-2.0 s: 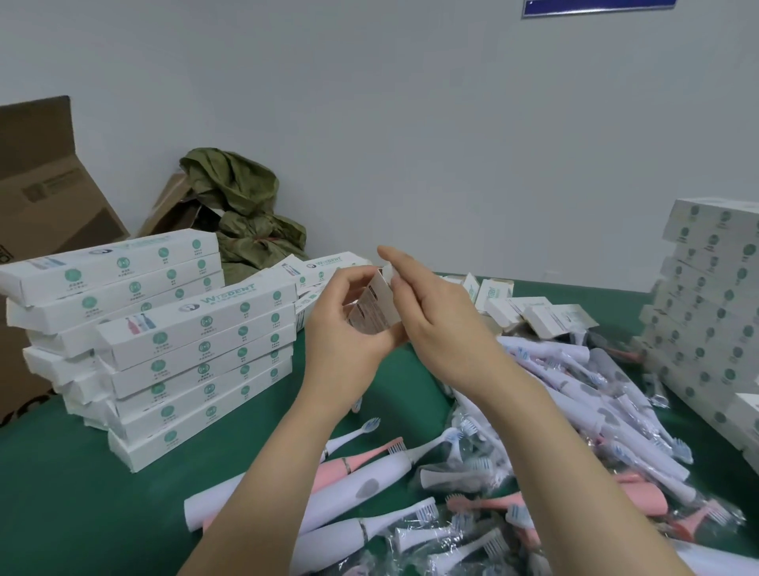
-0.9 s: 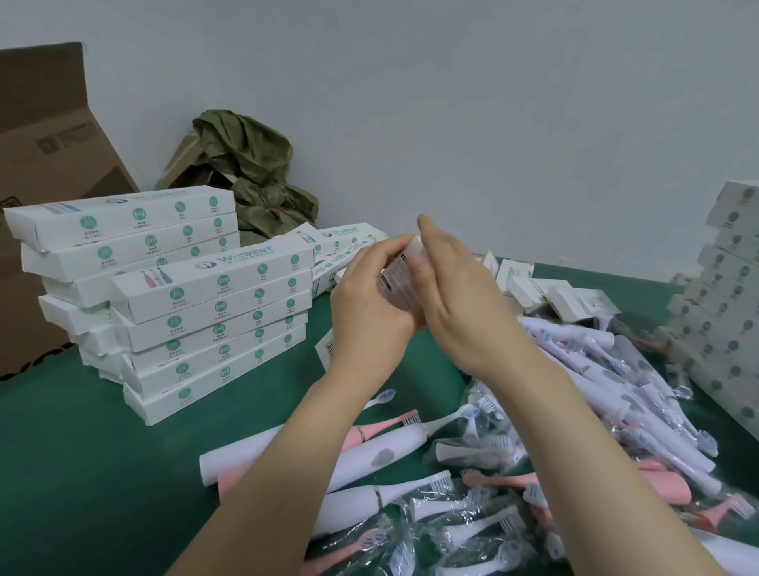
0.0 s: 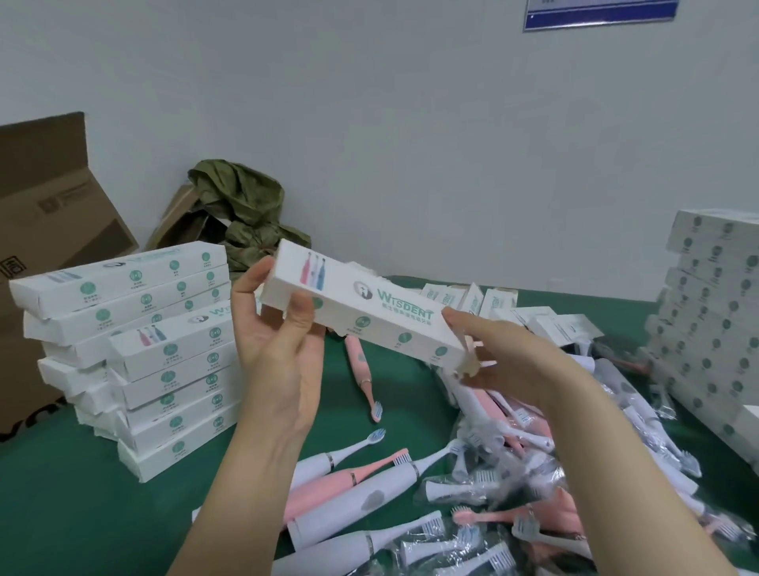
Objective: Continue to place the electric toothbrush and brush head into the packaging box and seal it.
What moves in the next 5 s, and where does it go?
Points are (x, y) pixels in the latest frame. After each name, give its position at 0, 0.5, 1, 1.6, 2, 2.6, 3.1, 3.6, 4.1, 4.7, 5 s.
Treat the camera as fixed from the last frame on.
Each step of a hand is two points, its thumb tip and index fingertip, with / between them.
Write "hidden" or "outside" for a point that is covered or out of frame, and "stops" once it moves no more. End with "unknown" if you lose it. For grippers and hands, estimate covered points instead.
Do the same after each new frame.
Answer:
white toothbrush packaging box: (368, 309) (387, 333) (408, 348) (350, 316) (359, 339) (330, 377) (339, 379) (345, 372) (336, 366) (340, 371) (341, 377)
white electric toothbrush: (371, 496) (371, 496) (371, 496) (371, 496) (388, 479) (560, 257) (454, 298) (412, 322) (375, 342) (380, 346) (386, 350)
wrapped white brush head: hidden outside outside outside outside outside outside outside outside (433, 472) (433, 472)
wrapped pink brush head: outside outside outside outside outside outside outside outside outside (410, 455) (410, 455)
left hand: (315, 289)/(281, 256) (385, 320)/(384, 298) (436, 346)/(443, 314) (376, 320)/(365, 274) (383, 349)/(376, 307) (398, 342)/(389, 307) (429, 350)/(412, 305) (411, 355)/(395, 311) (394, 341)/(378, 299) (397, 347)/(383, 304) (404, 352)/(389, 307)
right hand: (437, 320)/(434, 337) (419, 292)/(431, 296) (457, 291)/(434, 328) (388, 425)/(379, 412) (385, 489)/(357, 467) (580, 241)/(623, 212) (453, 298)/(513, 237) (408, 352)/(395, 350) outside (449, 425)/(435, 409) outside/(341, 575)

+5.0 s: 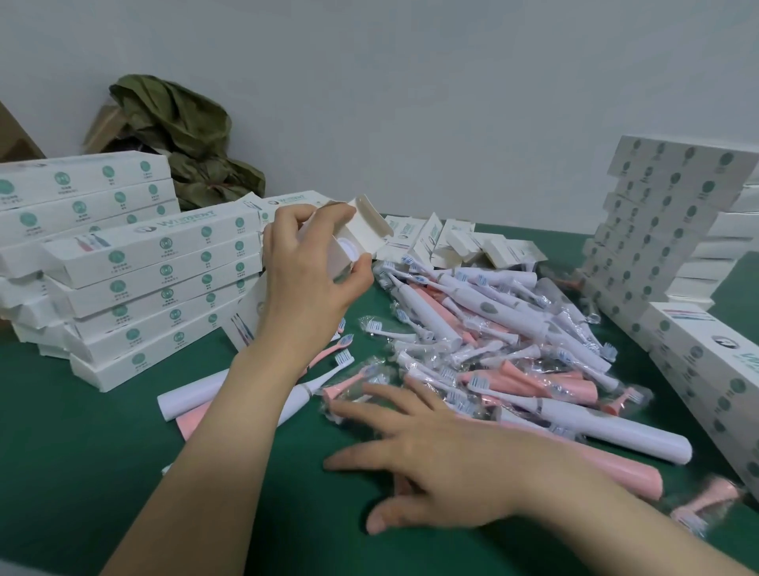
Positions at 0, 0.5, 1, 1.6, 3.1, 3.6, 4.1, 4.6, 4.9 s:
white toothbrush packaging box: (302, 279) (302, 253) (308, 253) (314, 282) (318, 296) (312, 293) (306, 286) stops
white electric toothbrush: (346, 249) (333, 234) (337, 233) hidden hidden hidden hidden hidden hidden
pink electric toothbrush: (199, 418) (252, 394) (291, 376) (335, 348) stops
white electric toothbrush: (202, 392) (202, 392) (336, 311) hidden hidden hidden hidden hidden hidden
white electric toothbrush: (293, 401) (273, 426) (292, 398) (309, 387) stops
wrapped white brush head: (426, 419) (426, 419) (426, 419) (426, 419) (426, 419) (426, 419) (426, 419) (416, 435) (399, 355)
wrapped white brush head: hidden hidden hidden (448, 335) (382, 256) (377, 244) (348, 250) hidden hidden
wrapped pink brush head: (403, 481) hidden hidden (371, 355) stops
left hand: (363, 253)/(349, 211) (352, 235)/(337, 192) (353, 237)/(338, 190) (377, 274)/(377, 241) (388, 302)/(380, 235) (376, 292)/(354, 220) (368, 273)/(339, 217) (369, 290)/(349, 221) (372, 288)/(348, 222)
right hand: (353, 518)/(309, 444) (257, 445)/(243, 388) (292, 400)/(276, 350) (424, 312)/(425, 316) (376, 256)/(368, 256) (363, 245)/(394, 226) (362, 262)/(338, 240) (390, 409)/(415, 398) (379, 342)/(374, 350)

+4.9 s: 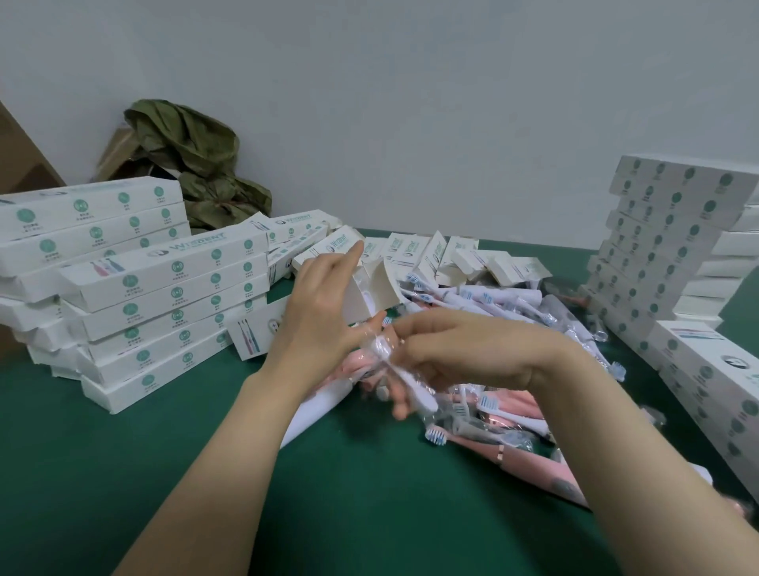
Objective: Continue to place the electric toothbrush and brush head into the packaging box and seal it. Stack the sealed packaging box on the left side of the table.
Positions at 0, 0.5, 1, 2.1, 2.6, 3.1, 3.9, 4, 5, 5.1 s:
white toothbrush packaging box: (311, 311) (321, 302) (321, 302) (337, 275) (336, 272) (343, 282) (352, 260) (313, 214) (168, 247) (165, 253)
wrapped white brush head: (406, 378) (370, 255) (371, 258) hidden hidden hidden hidden hidden hidden hidden
left hand: (378, 307)/(354, 243) (377, 298)/(343, 228) (377, 298)/(339, 230) (380, 281)/(340, 212) (376, 288)/(322, 212) (371, 299)/(349, 252) (364, 279)/(339, 228) (330, 236)/(309, 203) (187, 259)/(149, 233) (187, 250)/(145, 213)
right hand: (385, 362)/(381, 370) (376, 249)/(366, 252) (363, 261)/(362, 226) (380, 247)/(378, 268) (365, 239)/(347, 213) (370, 255)/(372, 218) (441, 263)/(443, 250) (439, 292)/(437, 281) (400, 337)/(387, 335) (401, 337)/(389, 337)

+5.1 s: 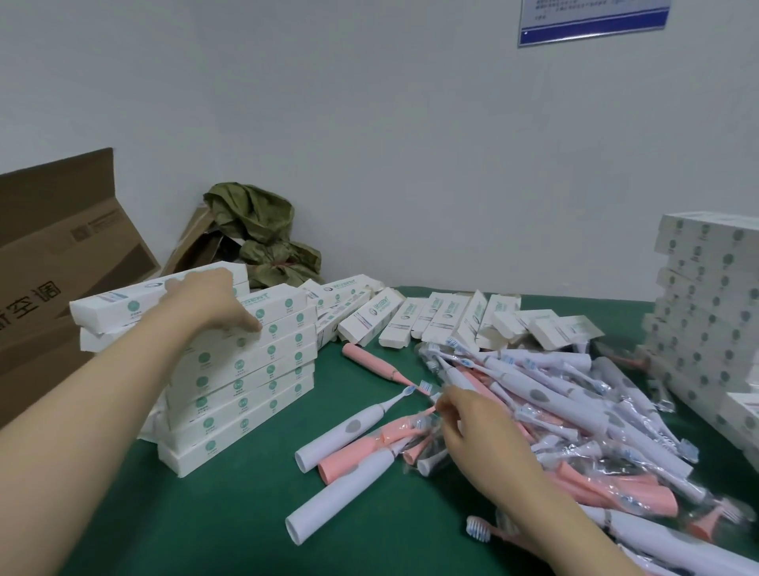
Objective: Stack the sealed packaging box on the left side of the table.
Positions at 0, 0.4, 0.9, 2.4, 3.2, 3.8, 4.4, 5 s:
white toothbrush packaging box: (240, 323) (221, 319) stops
white toothbrush packaging box: (370, 316) (387, 304) (378, 303) (404, 321) (433, 323) (405, 356) (389, 363) (345, 380)
left hand: (258, 322)/(227, 292) (399, 320)/(396, 305) (411, 305)/(389, 290) (435, 333)/(413, 287) (382, 318)/(341, 296) (439, 366)/(448, 320) (447, 314)/(428, 312) (391, 321)/(388, 293)
right hand: (446, 406)/(434, 406) (493, 405)/(486, 403) (490, 392)/(483, 388) (429, 295)/(427, 261) (496, 341)/(486, 346) (469, 317)/(463, 348) (459, 314)/(457, 330) (384, 400)/(368, 401)

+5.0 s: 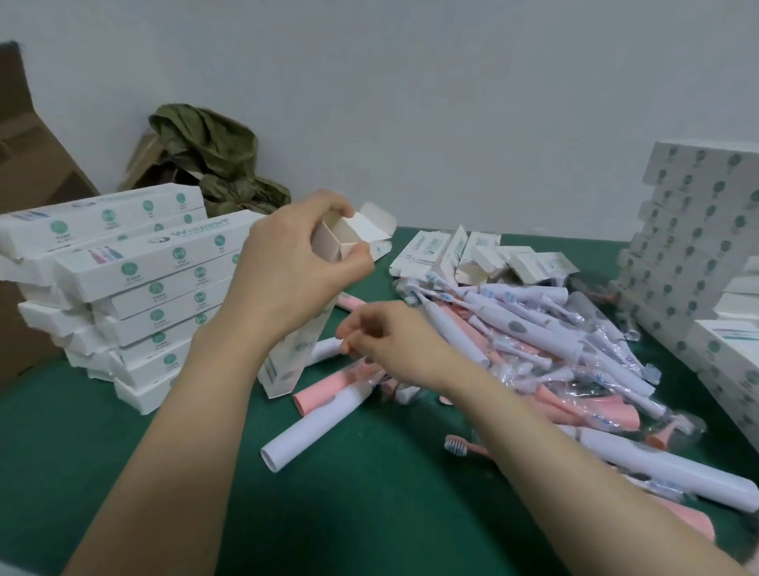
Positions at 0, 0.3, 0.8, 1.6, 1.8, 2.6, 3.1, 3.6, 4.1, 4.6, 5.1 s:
white toothbrush packaging box: (311, 306) (305, 309) (321, 300) (319, 311) (323, 297) (330, 297) (335, 329) (331, 324) (333, 318) (325, 313) (324, 296)
pink electric toothbrush: (340, 382) (338, 376) (448, 218) (435, 191) (399, 196) (376, 259) (396, 269) (413, 277) (412, 281) (392, 276) (371, 271)
wrapped pink brush head: hidden hidden (397, 358) (397, 358) (397, 358) (384, 357) (451, 251) (409, 263) (403, 250) hidden hidden
left hand: (364, 246)/(359, 215) (366, 249)/(364, 221) (381, 264)/(371, 241) (396, 273)/(386, 248) (397, 255)/(379, 226) (393, 268)/(373, 235) (417, 306)/(402, 268) (410, 300)/(386, 248) (408, 291)/(379, 240) (400, 290)/(371, 237) (384, 274)/(346, 225)
right hand: (355, 335)/(338, 336) (326, 361)/(308, 360) (456, 204)/(450, 195) (449, 187)/(486, 157) (397, 202)/(399, 186) (385, 360)/(385, 364) (448, 247)/(446, 224) (423, 261)/(407, 251) (407, 244)/(420, 229) (392, 272)/(361, 254) (404, 333)/(389, 332)

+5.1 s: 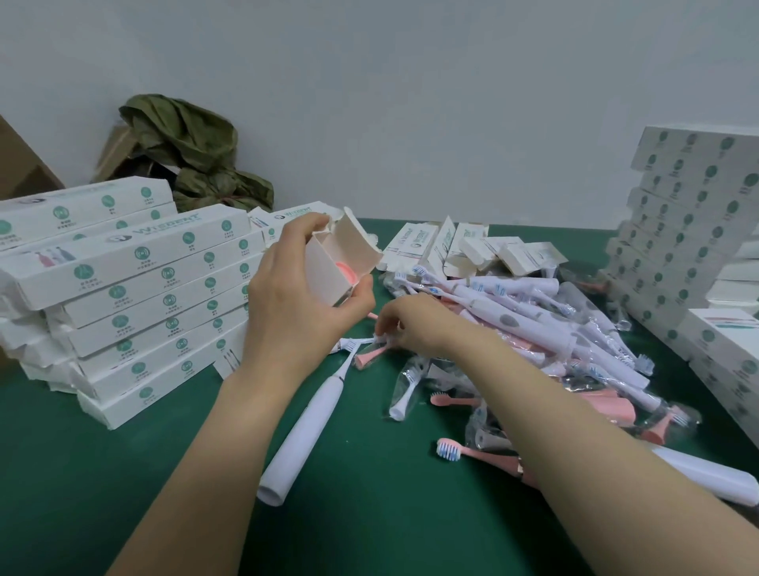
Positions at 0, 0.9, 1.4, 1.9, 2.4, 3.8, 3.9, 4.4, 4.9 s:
white toothbrush packaging box: (302, 297) (310, 300) (308, 305) (305, 300) (344, 272) (349, 274) (350, 274) (351, 288) (257, 116)
pink electric toothbrush: (346, 273) (361, 287) (362, 283) (362, 278) (362, 272) hidden hidden hidden hidden
wrapped pink brush head: (374, 354) (378, 255) (351, 238) hidden hidden hidden hidden hidden hidden
left hand: (367, 271)/(324, 218) (380, 294)/(337, 234) (379, 297)/(334, 229) (374, 291)/(337, 225) (403, 305)/(316, 181) (383, 292)/(349, 241) (383, 291)/(350, 241) (393, 294)/(357, 238) (293, 160)/(253, 88)
right hand: (392, 331)/(376, 331) (416, 249)/(401, 249) (343, 240)/(357, 209) (356, 265)/(322, 264) (373, 245)/(364, 261) (379, 228)/(364, 194) (375, 230)/(367, 195) (379, 246)/(375, 208) (414, 302)/(415, 308)

